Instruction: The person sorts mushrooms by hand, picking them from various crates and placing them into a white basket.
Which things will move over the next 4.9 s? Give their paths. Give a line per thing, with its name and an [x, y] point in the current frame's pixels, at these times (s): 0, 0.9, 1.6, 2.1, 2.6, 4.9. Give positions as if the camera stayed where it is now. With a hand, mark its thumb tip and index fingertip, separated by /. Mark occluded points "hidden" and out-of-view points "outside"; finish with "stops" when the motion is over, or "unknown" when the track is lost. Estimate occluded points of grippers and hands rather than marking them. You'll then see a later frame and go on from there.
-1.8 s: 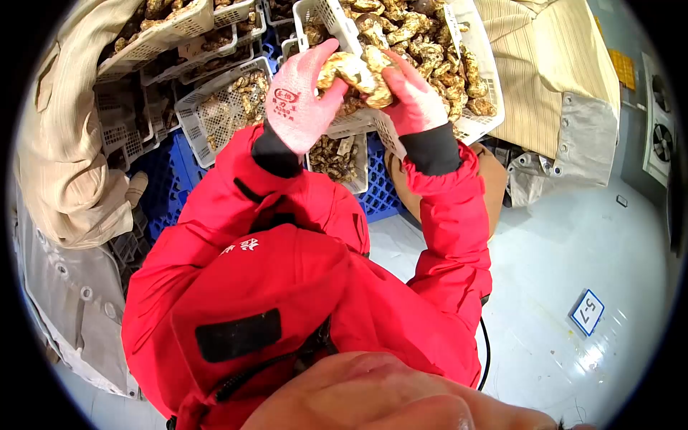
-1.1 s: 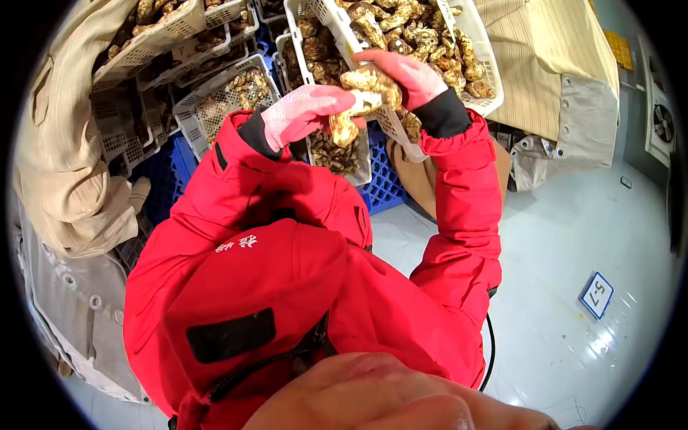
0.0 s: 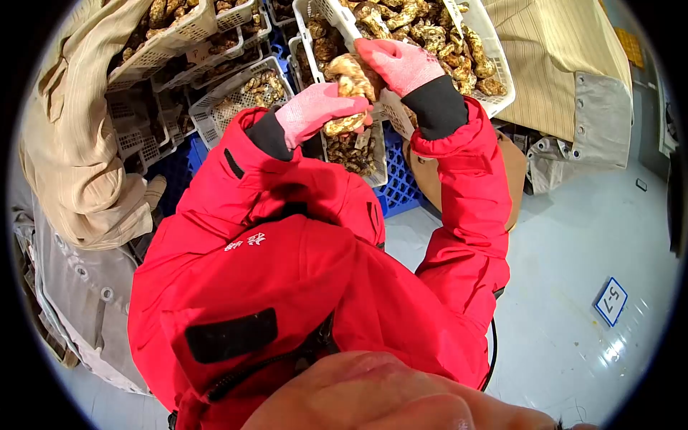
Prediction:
large mushroom with broad brown cap: [350, 90] [321, 56] [300, 70] [264, 110] [195, 164] hidden
left hand: [361, 99]/[370, 106] [323, 57]/[349, 58] [289, 76]/[306, 74] [267, 129]/[284, 114] [199, 174]/[217, 157] unknown
right hand: [366, 48]/[364, 48] [326, 95]/[319, 94] [323, 107]/[330, 81] [300, 132]/[292, 116] [223, 178]/[219, 160] unknown

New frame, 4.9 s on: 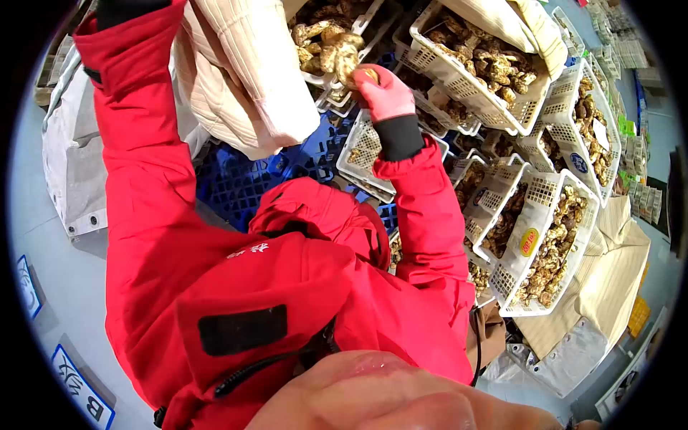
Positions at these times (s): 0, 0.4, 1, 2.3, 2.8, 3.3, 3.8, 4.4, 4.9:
beige ribbed cloth cover: hidden hidden [431, 31] [583, 227] stops
small mottled mushroom: hidden hidden hidden [553, 296] [561, 287] [559, 288] [554, 295] [545, 243] hidden

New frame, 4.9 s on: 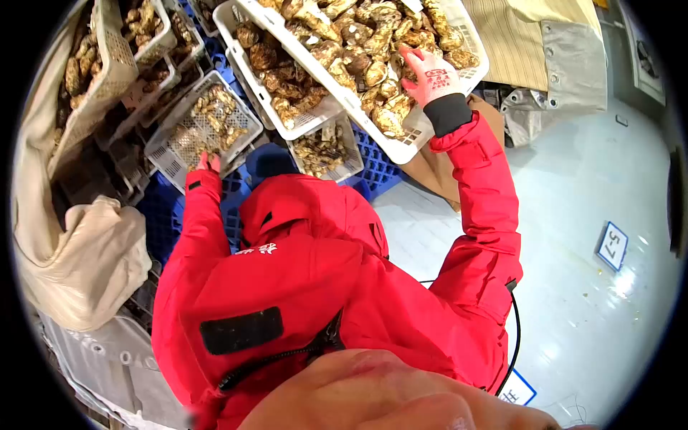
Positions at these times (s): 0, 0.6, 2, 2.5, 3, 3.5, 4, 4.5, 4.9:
slender curved mushroom: hidden [418, 61] [193, 146] hidden hidden hidden hidden hidden hidden
long thick-stemmed mushroom: [437, 19] [437, 19] [437, 19] [467, 26] [341, 41] [311, 48] [311, 52] [307, 53] [309, 76]
left hand: [205, 154]/[210, 153] [271, 105]/[294, 96] [187, 145]/[194, 145] [244, 106]/[267, 111] [349, 39]/[373, 31] [315, 47]/[336, 40] [305, 58]/[325, 45] [285, 58]/[321, 46] [286, 81]/[328, 81]
right hand: [408, 79]/[405, 51] [463, 57]/[443, 31] [445, 27]/[455, 10] [490, 36]/[496, 21] [384, 102]/[394, 56] [374, 90]/[338, 95] [359, 102]/[339, 91] [333, 118]/[337, 84] [349, 71]/[345, 23]

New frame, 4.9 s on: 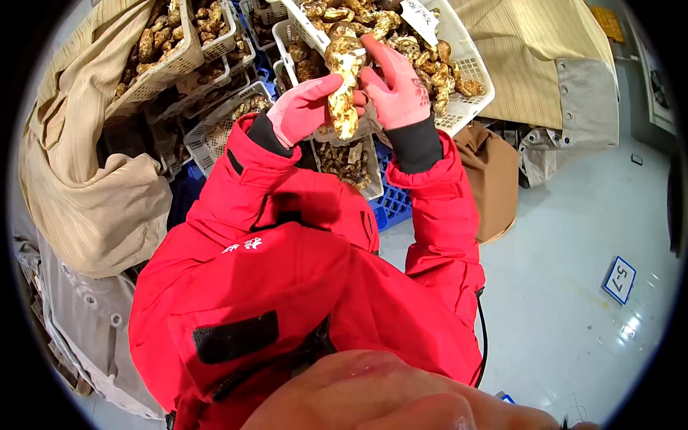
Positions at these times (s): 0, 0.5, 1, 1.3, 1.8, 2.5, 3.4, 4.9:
long thick-stemmed mushroom: [345, 80] [340, 80] [342, 79] [346, 79] [340, 61] [350, 54] [353, 57] [330, 68]
left hand: [331, 77]/[358, 82] [326, 74]/[356, 79] [326, 75]/[355, 77] [330, 74]/[358, 78] [331, 58]/[350, 57] [354, 60]/[376, 64] [361, 64]/[370, 59] [332, 65]/[351, 67]
right hand: [371, 74]/[371, 44] [384, 78]/[362, 48] [390, 87]/[367, 55] [389, 89]/[365, 62] [363, 112]/[376, 73] [381, 92]/[363, 80] [353, 98]/[351, 88] [372, 93]/[354, 101]

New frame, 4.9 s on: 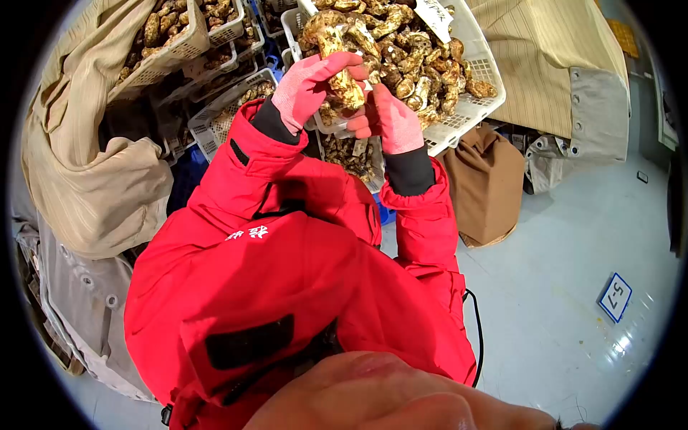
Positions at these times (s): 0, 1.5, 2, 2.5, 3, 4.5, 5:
beige ribbed cloth cover: [75, 153] [83, 233] [90, 222] [102, 217] [113, 205] [74, 141] [97, 141]
long thick-stemmed mushroom: [335, 60] [154, 159] [169, 139] [162, 146] hidden hidden hidden
left hand: [337, 57]/[357, 60] [99, 207]/[108, 187] [81, 269]/[71, 263] [84, 258]/[75, 253] [85, 257]/[77, 253] [128, 222]/[132, 214] [298, 109]/[313, 111]
right hand: [378, 88]/[359, 95] [163, 183]/[170, 183] [170, 156]/[180, 155] [167, 143]/[170, 142] [157, 122]/[157, 119] [452, 110]/[457, 98] [451, 92]/[466, 87]

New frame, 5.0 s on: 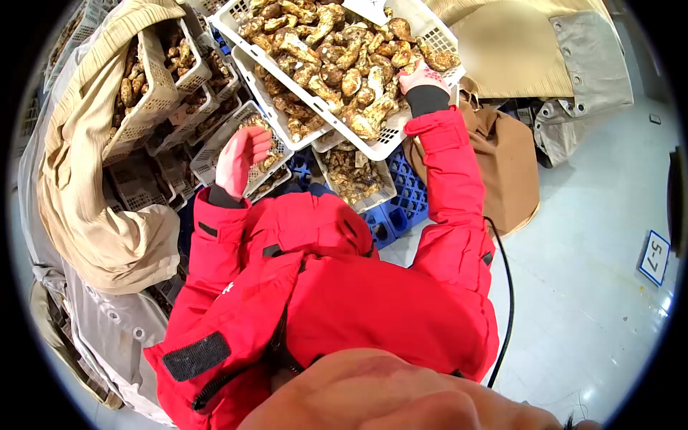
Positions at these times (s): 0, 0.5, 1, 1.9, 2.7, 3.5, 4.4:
brown-capped mottled mushroom: hidden [428, 54] [281, 80] [230, 179] [246, 159] [246, 151] hidden
pale-stemmed mushroom: hidden hidden hidden hidden hidden [368, 119] [353, 100]
left hand: [241, 133]/[260, 131] [347, 96]/[360, 98] [287, 88]/[303, 82] [229, 183]/[234, 175] [251, 167]/[252, 154] [249, 155]/[245, 153] [337, 118]/[359, 120]
right hand: [401, 72]/[421, 63] [446, 77]/[443, 62] [354, 100]/[345, 83] [406, 75]/[404, 68] [415, 85]/[415, 75] [381, 95]/[394, 93] [361, 127]/[372, 103]

